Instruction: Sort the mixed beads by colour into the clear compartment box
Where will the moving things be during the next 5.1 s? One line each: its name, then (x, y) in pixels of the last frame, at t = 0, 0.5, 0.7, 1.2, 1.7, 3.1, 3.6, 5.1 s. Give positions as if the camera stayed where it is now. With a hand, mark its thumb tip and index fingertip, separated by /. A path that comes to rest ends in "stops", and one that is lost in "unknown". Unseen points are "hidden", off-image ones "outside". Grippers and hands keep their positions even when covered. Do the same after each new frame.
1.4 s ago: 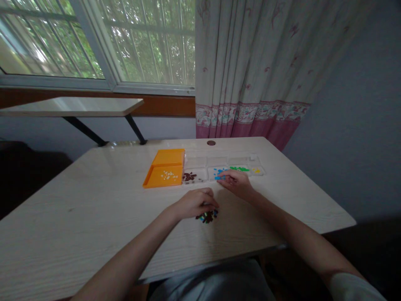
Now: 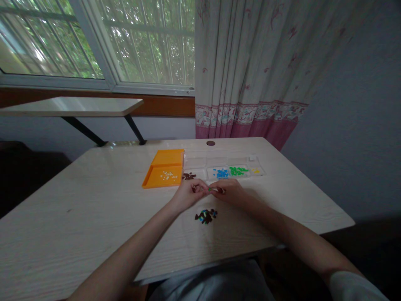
green bead: (209, 190) (219, 180) (219, 180) (237, 167) hidden hidden hidden hidden
brown bead: hidden (201, 212) (202, 213) (206, 206) (208, 193) (205, 174) hidden hidden
brown bead: hidden hidden hidden hidden hidden (198, 214) (201, 192) (199, 179)
left hand: (210, 191)/(207, 192) (202, 221)/(201, 216) (202, 219)/(201, 216) (206, 208)/(202, 207) (208, 195)/(203, 195) (197, 220)/(197, 216) (202, 193)/(202, 194) (196, 180)/(196, 178)
right hand: (212, 192)/(209, 190) (220, 182)/(218, 179) (220, 181)/(218, 179) (238, 167)/(237, 166) (216, 190)/(213, 188) (209, 175)/(208, 175) (211, 183)/(209, 182) (219, 218)/(215, 213)

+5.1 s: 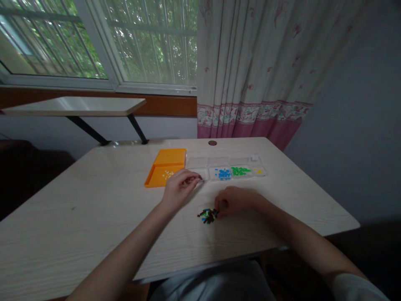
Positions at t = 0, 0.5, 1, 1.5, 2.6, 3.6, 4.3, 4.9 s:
brown bead: (216, 212) (217, 207) (211, 193) (208, 186) (192, 174) hidden hidden hidden
brown bead: hidden hidden hidden hidden (215, 204) (209, 192) (200, 178) (192, 173)
left hand: (199, 180)/(199, 178) (189, 174)/(191, 172) (212, 195)/(212, 197) (206, 187)/(207, 188) (191, 175)/(191, 175) (210, 195)/(211, 193) (198, 182)/(199, 179) (192, 175)/(191, 174)
right hand: (221, 218)/(217, 213) (222, 207)/(217, 207) (214, 194)/(211, 192) (215, 197)/(215, 196) (216, 204)/(216, 204) (214, 193)/(212, 192) (217, 212)/(207, 207) (215, 213)/(212, 211)

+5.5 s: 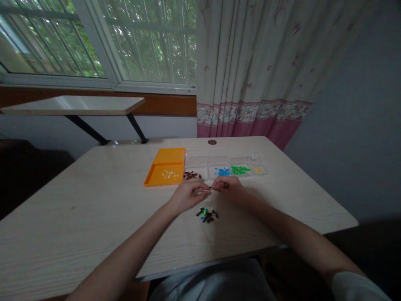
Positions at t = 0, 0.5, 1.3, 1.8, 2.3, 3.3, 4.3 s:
brown bead: (211, 188) (211, 189) (194, 174) (191, 173) hidden hidden hidden
white bead: hidden hidden hidden hidden (206, 190) (203, 180) hidden
blue bead: hidden hidden hidden hidden (217, 212) (216, 210) (212, 196)
left hand: (208, 192)/(209, 191) (207, 191)/(209, 191) (192, 177)/(193, 175) (190, 175)/(189, 175) (204, 191)/(206, 190) (199, 184)/(200, 182) (196, 185)/(197, 186)
right hand: (212, 187)/(214, 189) (212, 189)/(214, 190) (219, 221)/(215, 218) (220, 218)/(215, 218) (214, 191)/(214, 193) (219, 210)/(217, 207) (215, 196)/(213, 198)

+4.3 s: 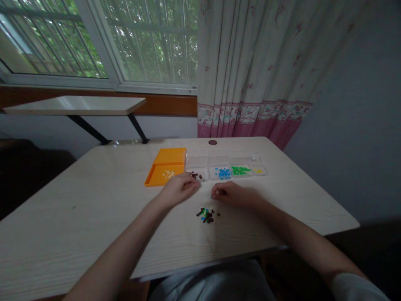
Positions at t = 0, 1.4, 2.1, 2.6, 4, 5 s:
blue bead: (212, 196) (218, 180) (225, 170) hidden hidden hidden
brown bead: hidden (203, 209) (202, 202) (204, 202) (200, 176) hidden
left hand: (196, 185)/(197, 186) (202, 207)/(201, 207) (200, 202)/(201, 204) (199, 200)/(201, 203) (197, 179)/(198, 177) (198, 184)/(200, 183)
right hand: (215, 197)/(214, 198) (219, 181)/(218, 180) (226, 172)/(225, 171) (218, 184)/(214, 183) (219, 204)/(211, 204) (214, 196)/(212, 195)

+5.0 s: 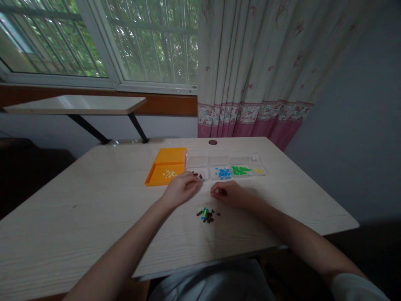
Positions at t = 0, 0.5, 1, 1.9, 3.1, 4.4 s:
white bead: (211, 194) (209, 191) (203, 181) hidden hidden hidden
brown bead: (219, 214) (219, 214) (217, 214) (214, 197) (200, 176) hidden
brown bead: hidden hidden hidden (212, 212) (213, 211) (209, 188)
left hand: (198, 184)/(200, 183) (208, 194)/(211, 191) (201, 183)/(202, 181) (184, 177)/(185, 176) (198, 181)/(200, 179) (206, 191)/(209, 189)
right hand: (214, 196)/(212, 195) (212, 193)/(211, 192) (220, 216)/(218, 212) (217, 197)/(214, 198) (218, 215)/(213, 210) (209, 189)/(212, 192)

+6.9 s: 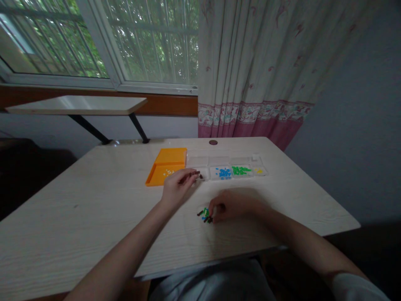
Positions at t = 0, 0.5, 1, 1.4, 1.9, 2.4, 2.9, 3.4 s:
brown bead: hidden (211, 218) (209, 213) (210, 189) (210, 191) (201, 177) (201, 176) (196, 172)
left hand: (196, 176)/(196, 173) (197, 177)/(197, 174) (191, 174)/(190, 169) (208, 194)/(210, 190) (207, 194)/(210, 192) (196, 179)/(197, 176) (196, 178)/(197, 176) (194, 176)/(194, 173)
right hand: (217, 222)/(211, 217) (218, 221)/(211, 220) (214, 215)/(210, 212) (213, 192)/(213, 189) (213, 195)/(212, 190) (220, 217)/(214, 216) stops

